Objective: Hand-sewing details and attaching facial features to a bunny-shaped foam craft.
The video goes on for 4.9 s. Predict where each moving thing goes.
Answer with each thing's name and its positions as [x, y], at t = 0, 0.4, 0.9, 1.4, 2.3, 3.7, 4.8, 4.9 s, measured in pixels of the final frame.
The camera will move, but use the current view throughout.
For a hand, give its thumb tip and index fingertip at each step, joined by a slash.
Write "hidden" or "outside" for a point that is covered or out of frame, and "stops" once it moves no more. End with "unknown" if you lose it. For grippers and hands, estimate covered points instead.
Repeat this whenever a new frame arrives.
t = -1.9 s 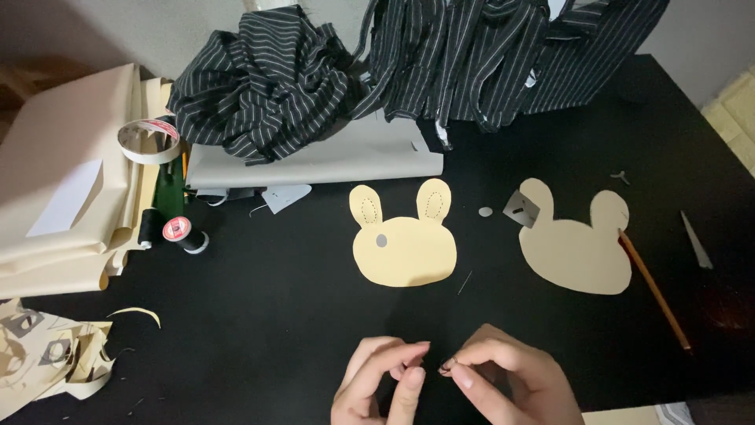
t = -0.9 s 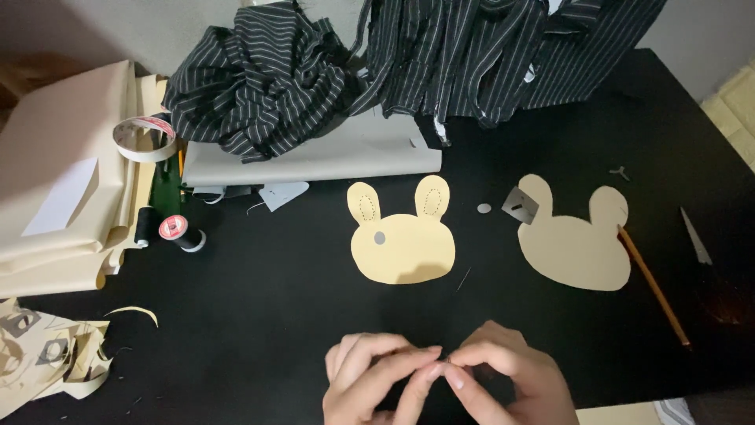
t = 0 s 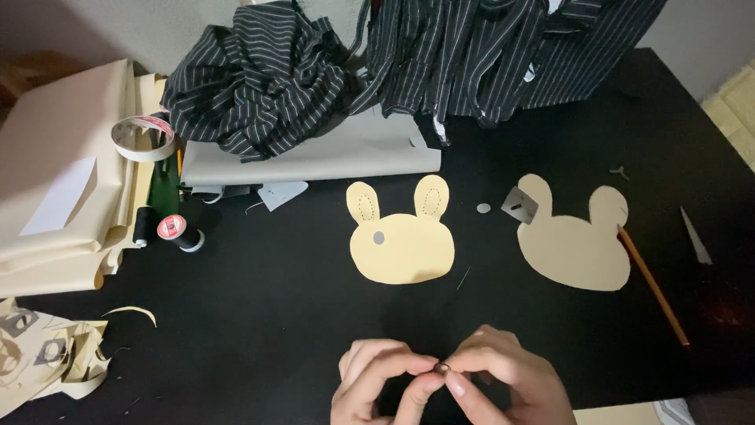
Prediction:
left hand: [444, 365]/[435, 364] [440, 369]/[439, 369] [444, 373]/[439, 377] [448, 373]/[439, 363] [446, 370]/[437, 358] [464, 368]/[441, 351] [444, 360]/[442, 360] [439, 358]/[439, 358]
right hand: [445, 373]/[439, 377] [450, 375]/[445, 378] [450, 377]/[446, 372] [450, 374]/[447, 377] [452, 375]/[440, 377] [451, 363]/[447, 370] [454, 368]/[446, 367] [464, 350]/[456, 352]

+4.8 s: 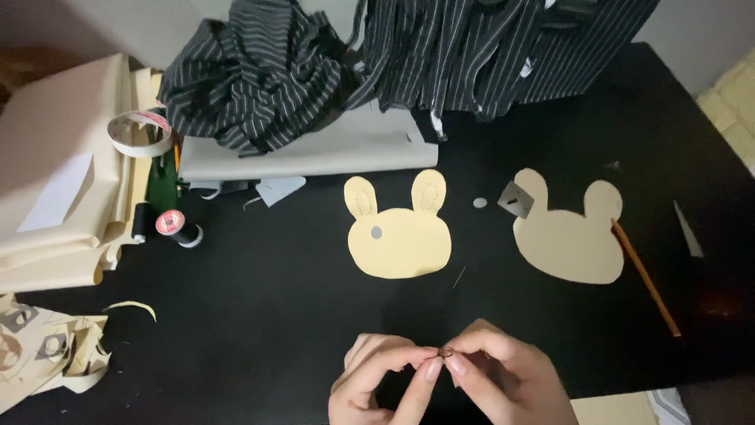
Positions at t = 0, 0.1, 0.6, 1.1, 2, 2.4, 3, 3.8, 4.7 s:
black thread: [444, 352] [442, 349] [460, 297] [462, 294] [456, 300] [454, 306] [456, 322] [454, 313] [455, 305]
left hand: [441, 356]/[439, 356] [436, 354]/[437, 353] [452, 309]/[451, 284] [454, 307]/[460, 306] [443, 308]/[456, 298] [443, 312]/[446, 310] [456, 313]/[439, 328] [447, 311]/[448, 308] [452, 302]/[449, 298]
right hand: [452, 364]/[443, 363] [462, 346]/[454, 348] [467, 302]/[463, 311] [474, 292]/[466, 299] [461, 316]/[452, 322] [459, 322]/[446, 324] [455, 341]/[451, 348] [450, 323]/[451, 333] [453, 318]/[447, 317]

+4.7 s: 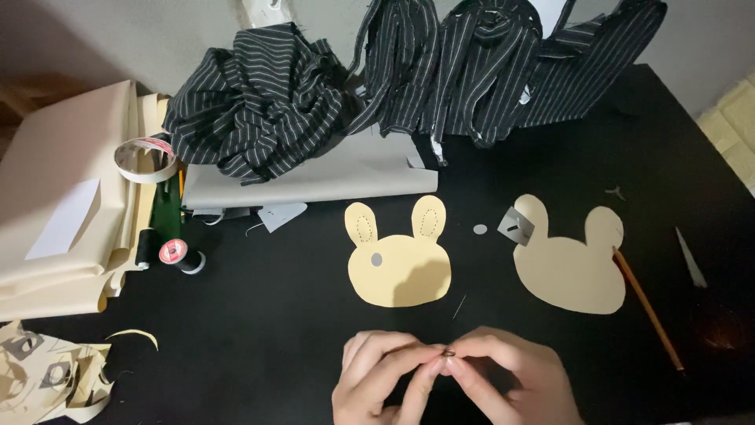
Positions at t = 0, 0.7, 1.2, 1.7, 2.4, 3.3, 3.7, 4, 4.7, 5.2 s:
black thread: [448, 353] [446, 358] [444, 363] [445, 368] [446, 374] [441, 372] [442, 363] [435, 348] [434, 347] [426, 345]
left hand: [444, 353]/[442, 348] [439, 359]/[442, 359] [444, 363]/[444, 360] [449, 374]/[439, 364] [444, 364]/[453, 359] [436, 363]/[438, 372] [440, 367]/[435, 359] [443, 353]/[435, 346] [438, 355]/[432, 335] [420, 342]/[421, 339]
right hand: [447, 363]/[441, 362] [451, 365]/[443, 377] [446, 364]/[447, 381] [446, 372]/[444, 379] [445, 375]/[441, 376] [442, 374]/[436, 382] [445, 362]/[435, 362] [437, 358]/[434, 349] [443, 354]/[435, 351] [440, 356]/[431, 356]

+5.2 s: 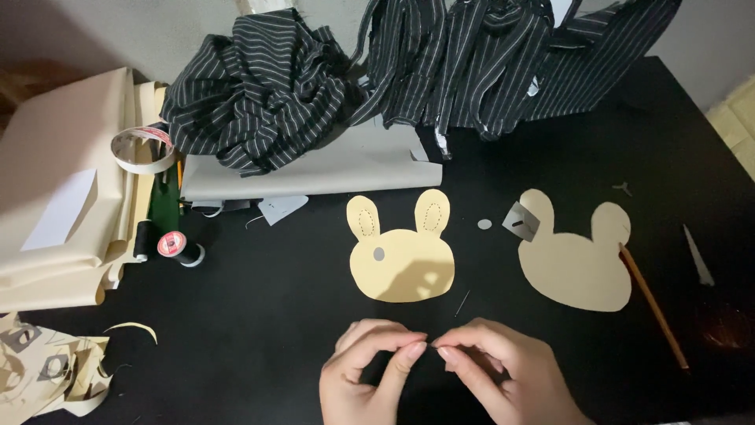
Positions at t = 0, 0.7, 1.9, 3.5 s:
black thread: [431, 345] [437, 351] [417, 334] [392, 334]
scissors: [708, 282] [708, 282] hidden [727, 239]
left hand: [425, 342]/[426, 339] [452, 361]/[448, 334] [373, 324]/[381, 317] [374, 348]/[388, 335]
right hand: [444, 356]/[435, 355] [448, 359]/[438, 359] [460, 358]/[456, 363] [697, 295]/[716, 274]

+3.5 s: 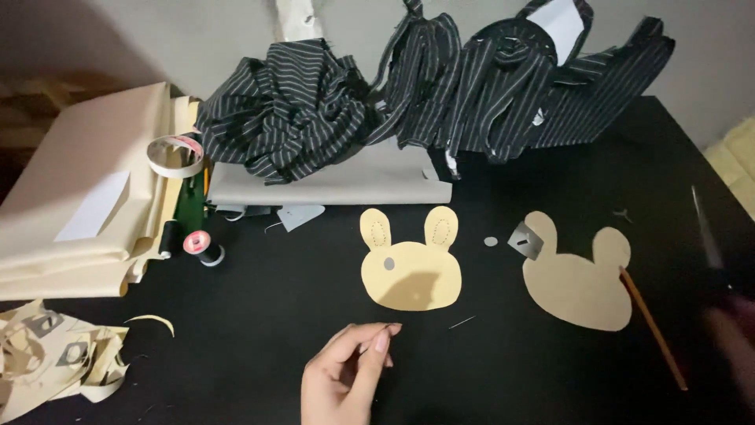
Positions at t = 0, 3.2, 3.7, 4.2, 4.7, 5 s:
sewing needle: [461, 322] hidden hidden hidden [511, 207] [515, 197]
scissors: [716, 262] [691, 288] stops
right hand: [690, 315]/[708, 297] [507, 333]/[485, 329] [570, 363]/[530, 340] [646, 283]/[635, 292] [495, 240]/[509, 233] [489, 234]/[500, 229]

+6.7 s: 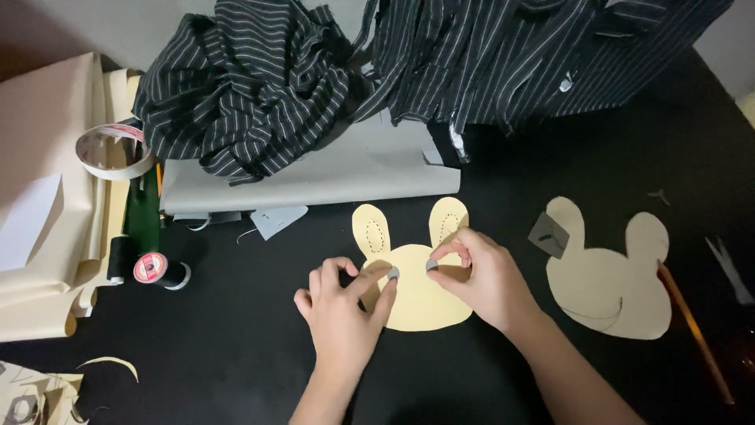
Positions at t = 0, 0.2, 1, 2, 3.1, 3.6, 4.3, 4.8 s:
black thread: [605, 316] [600, 313] [600, 308] [623, 305] hidden hidden hidden hidden
gray Y-shaped mouth piece: [658, 195] [658, 195] [658, 195] [658, 195] [433, 305] [412, 309] [417, 297] [417, 301]
left hand: [393, 283]/[386, 272] [395, 282]/[393, 273] [394, 281]/[392, 270] [329, 265]/[339, 256] [332, 272]/[346, 264] [332, 274]/[346, 265] [346, 277]/[349, 277] [335, 274]/[345, 270]
right hand: [430, 275]/[438, 262] [429, 276]/[437, 264] [435, 282]/[439, 260] outside [450, 314]/[470, 331] [418, 321]/[440, 324] [422, 308]/[454, 311] [467, 273]/[479, 277]

